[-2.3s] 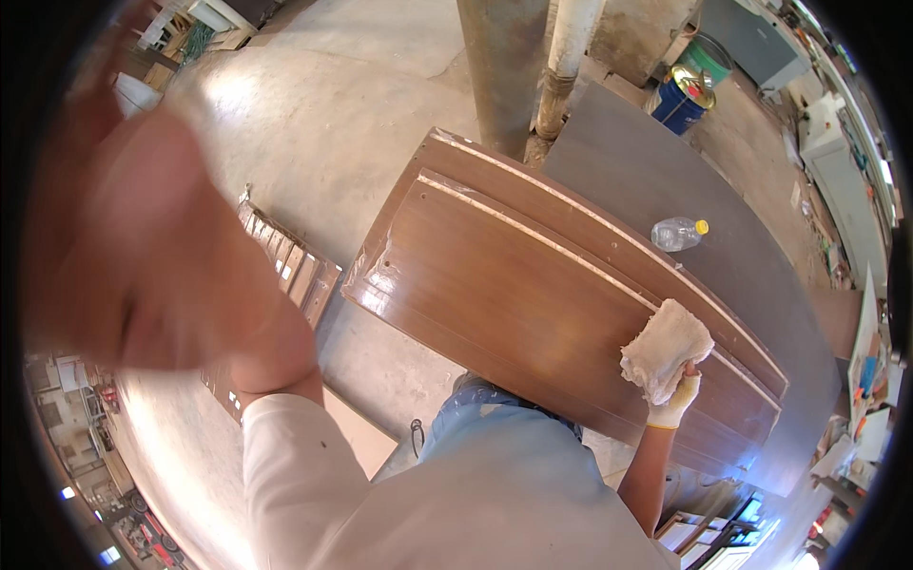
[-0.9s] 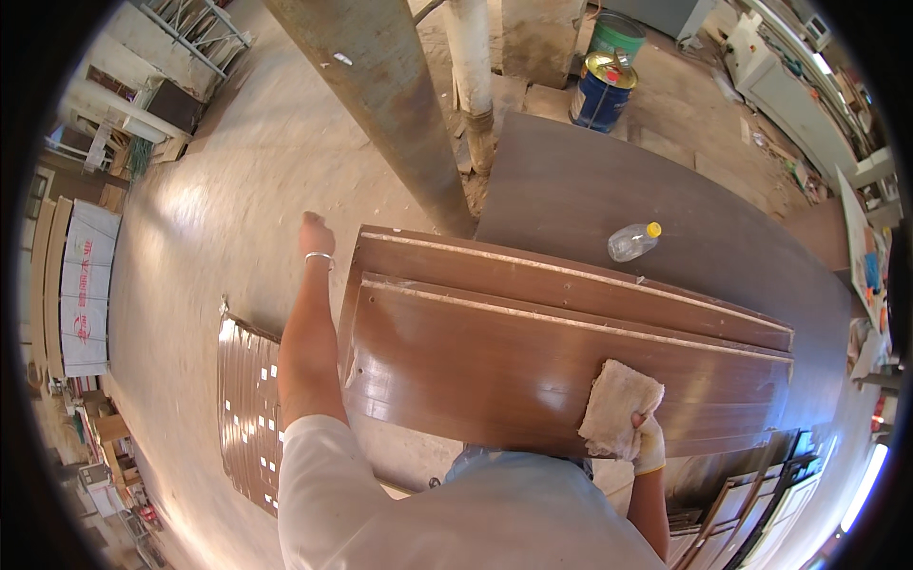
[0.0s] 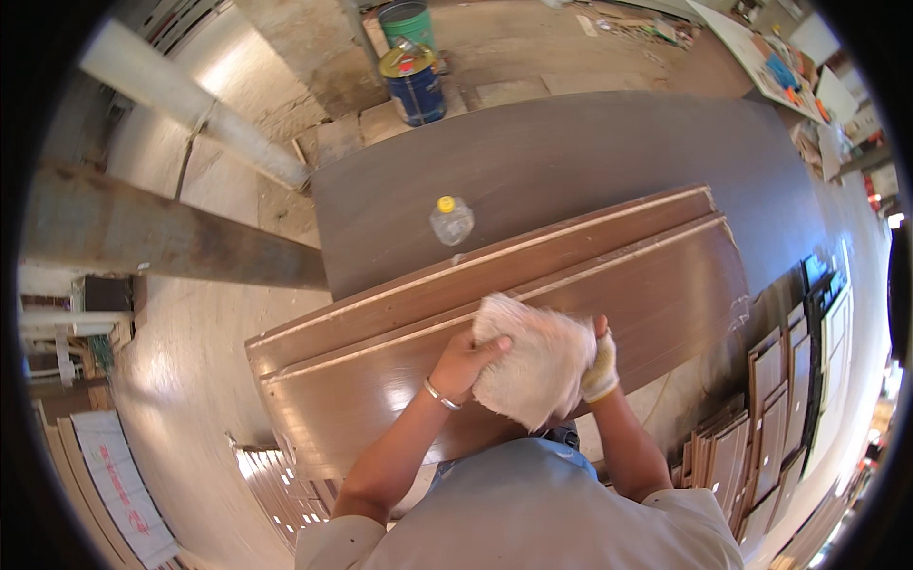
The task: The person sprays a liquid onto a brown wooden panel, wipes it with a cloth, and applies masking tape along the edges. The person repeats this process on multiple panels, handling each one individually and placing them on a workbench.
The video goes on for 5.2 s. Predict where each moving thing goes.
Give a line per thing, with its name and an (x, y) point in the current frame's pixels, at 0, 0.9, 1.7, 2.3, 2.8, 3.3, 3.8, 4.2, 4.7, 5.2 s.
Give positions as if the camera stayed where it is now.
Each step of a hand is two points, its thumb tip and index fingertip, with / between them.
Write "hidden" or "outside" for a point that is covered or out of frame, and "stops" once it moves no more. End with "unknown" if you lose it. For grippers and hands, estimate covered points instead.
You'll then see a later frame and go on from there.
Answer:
off-white wiping cloth: (534, 361) (612, 305) (605, 229) (582, 215) (586, 231) (589, 216) (618, 259) (713, 236) (404, 313) (313, 462)
clear plastic bottle with yellow cap: (451, 221) (436, 226) (540, 161) (511, 185) (539, 156) (529, 160) (477, 196) (487, 190) stops
left hand: (512, 347)/(512, 326) (435, 239)/(420, 217) (555, 180)/(564, 175) (500, 199)/(502, 176) (542, 185)/(556, 174) (514, 178)/(532, 161) (471, 206)/(451, 186) (396, 366)/(375, 346) (398, 432)/(362, 429) (430, 441)/(410, 414)
right hand: (585, 327)/(534, 320) (636, 312)/(618, 292) (633, 228)/(605, 214) (632, 212)/(591, 191) (620, 223)/(585, 210) (629, 213)/(592, 192) (667, 252)/(634, 234) (705, 246)/(705, 227) (412, 353)/(392, 321) (317, 471)/(316, 462)

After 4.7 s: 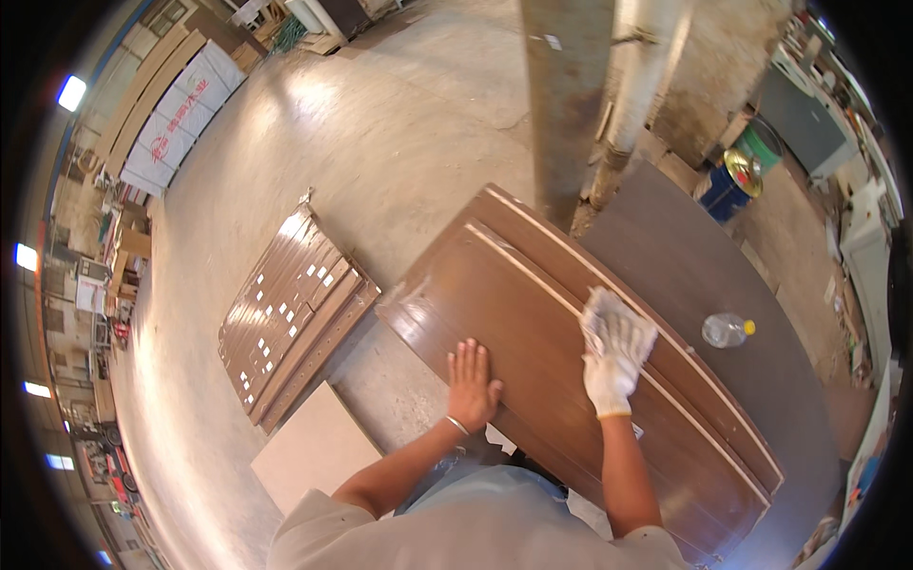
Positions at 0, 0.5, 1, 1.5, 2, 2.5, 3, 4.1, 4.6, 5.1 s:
off-white wiping cloth: (618, 328) (410, 316) (492, 351) (480, 368) (685, 496) (722, 528) (735, 529) (715, 550) (722, 547) (728, 545)
left hand: (498, 381)/(480, 347) (513, 416)/(519, 379) (459, 459)/(483, 444) (582, 359)/(604, 347) (650, 407)/(672, 392) (663, 417)/(690, 398) (656, 426)/(683, 402) (658, 422)/(687, 401) stops
right hand: (585, 353)/(604, 320) (404, 326)/(409, 318) (491, 395)/(482, 372) (460, 387)/(462, 370) (670, 494)/(686, 487) (716, 530)/(721, 525) (730, 517)/(747, 514) (710, 545)/(723, 538) (716, 535)/(727, 527) (726, 536)/(741, 531)

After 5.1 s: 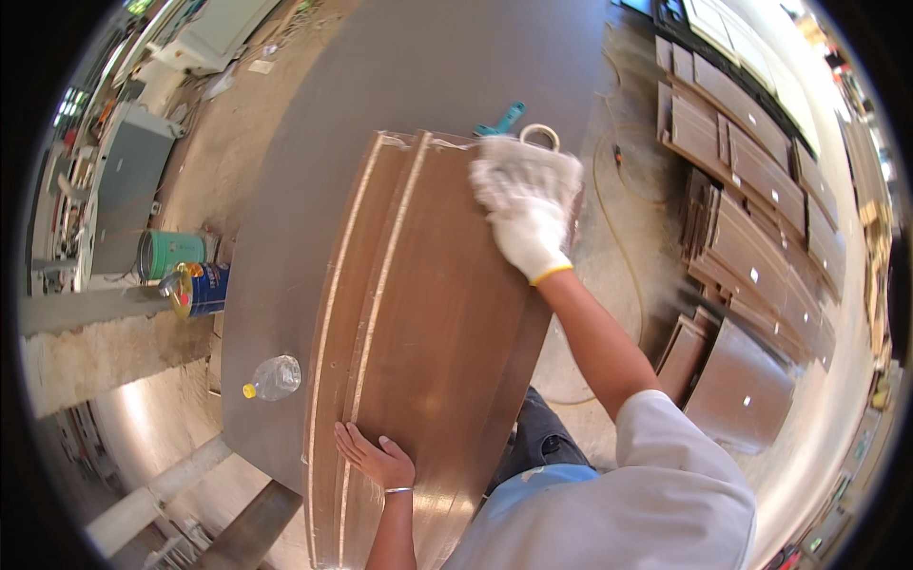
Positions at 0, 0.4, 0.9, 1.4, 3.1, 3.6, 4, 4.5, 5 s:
off-white wiping cloth: (525, 175) (440, 382) (450, 385) (455, 392) (453, 390) (450, 387) stops
left hand: (381, 436)/(347, 422) (369, 445)/(336, 433) (421, 295)/(394, 263) (520, 223)/(501, 171) stops
right hand: (507, 196)/(491, 167) (438, 424)/(421, 392) (453, 425)/(437, 390) (459, 418)/(437, 392) (455, 426)/(434, 392) (454, 422)/(434, 392) (459, 414)/(441, 389) (454, 421)/(437, 387) (453, 421)/(439, 387)

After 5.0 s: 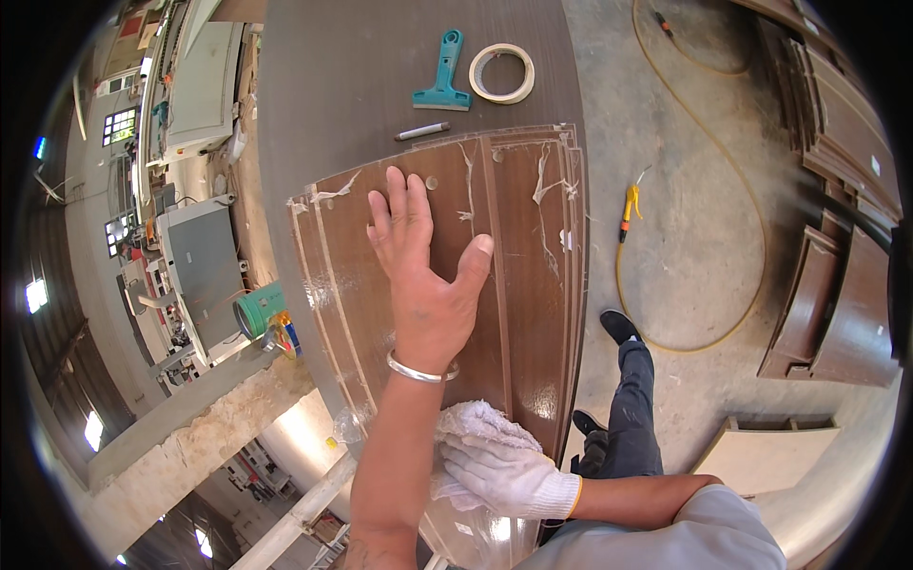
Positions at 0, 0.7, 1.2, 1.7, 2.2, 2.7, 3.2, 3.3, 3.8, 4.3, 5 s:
off-white wiping cloth: (478, 446) (487, 422) (484, 403) (477, 403) (498, 387) (489, 378) (497, 376) (498, 376) (483, 376) (487, 130) (490, 425)
left hand: (484, 244)/(412, 175) (474, 222)/(436, 178) (470, 155)/(461, 161) (419, 67)/(420, 54) (483, 206)/(471, 211) (498, 262)/(493, 264) (493, 232)/(488, 235) (517, 255)/(512, 260) (675, 363)/(693, 327) (471, 491)/(446, 475) (511, 516)/(486, 507)
right hand: (474, 487)/(453, 457) (472, 479)/(452, 451) (475, 471)/(455, 449) (476, 469)/(454, 449) (476, 465)/(456, 446) (472, 464)/(454, 441) (475, 458)/(453, 443) (472, 461)/(453, 441) (473, 459)/(456, 445) (483, 247)/(440, 225) (439, 470)/(423, 462)

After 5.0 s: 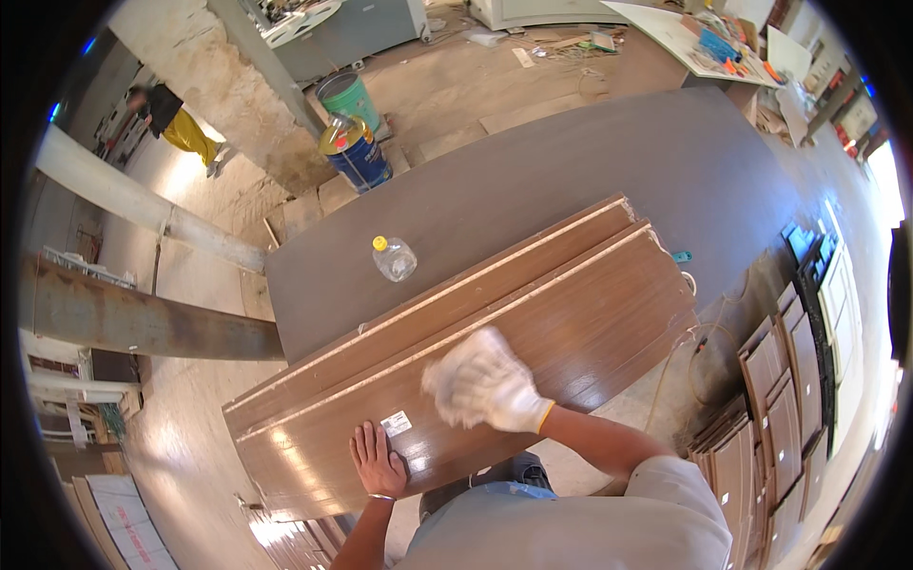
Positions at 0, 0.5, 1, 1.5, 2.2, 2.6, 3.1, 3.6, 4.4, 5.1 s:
off-white wiping cloth: (466, 378) (506, 294) (312, 462) (376, 347) (332, 509) (538, 367) (629, 269) (559, 320) stops
roll of masking tape: (689, 284) (689, 284) (689, 284) (689, 284) (689, 284) (689, 284) (689, 284) (682, 287) (503, 407) (330, 525)
left hand: (394, 454)/(379, 428) (404, 450)/(388, 424) (419, 445)/(406, 420) (371, 488)/(351, 466) (395, 527)/(396, 509) (391, 453)/(380, 436) (463, 417)/(451, 389) (461, 426)/(448, 393) (492, 429)/(488, 414) (343, 532)/(316, 507)
right hand: (493, 364)/(486, 349) (489, 302)/(489, 284) (326, 470)/(313, 472) (363, 374)/(362, 355) (344, 520)/(334, 521) (555, 377)/(546, 367) (624, 302)/(622, 280) (683, 291)/(687, 280) (527, 399)/(507, 393) (353, 543)/(352, 522)

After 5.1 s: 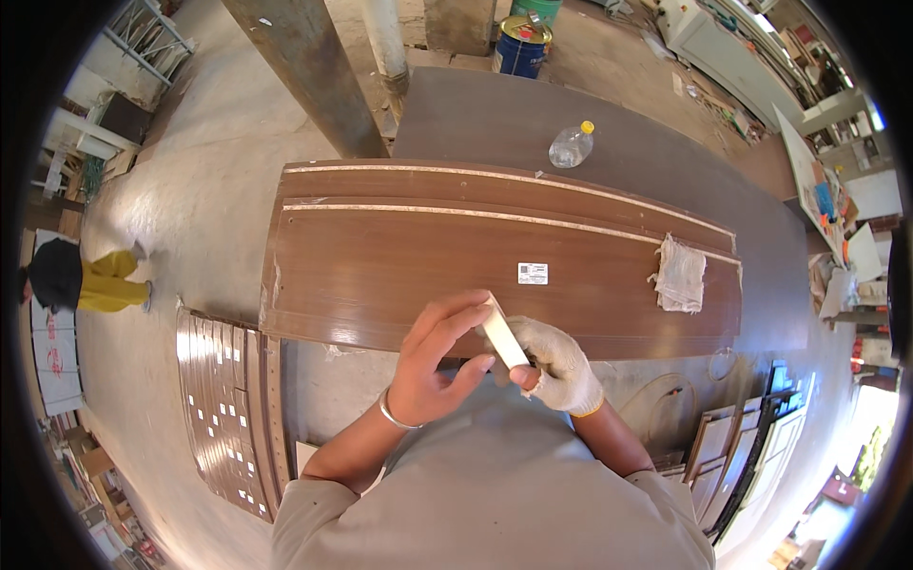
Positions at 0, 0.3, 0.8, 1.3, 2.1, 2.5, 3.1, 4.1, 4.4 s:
roll of masking tape: (504, 336) (491, 360) (491, 288) (478, 274) (459, 274) (458, 277) (455, 280) (443, 281) (443, 280)
left hand: (489, 357)/(491, 306) (479, 374)/(487, 333) (482, 334)/(479, 299) (468, 318)/(465, 300) (451, 315)/(442, 304) (439, 315)/(445, 303) (448, 314)/(443, 308) stops
right hand: (517, 372)/(497, 349) (516, 384)/(497, 365) (490, 335)/(482, 288) (476, 311)/(471, 292) (459, 312)/(450, 289) (458, 309)/(452, 286) (458, 309)/(451, 288) (457, 316)/(453, 305) (457, 313)/(452, 297)

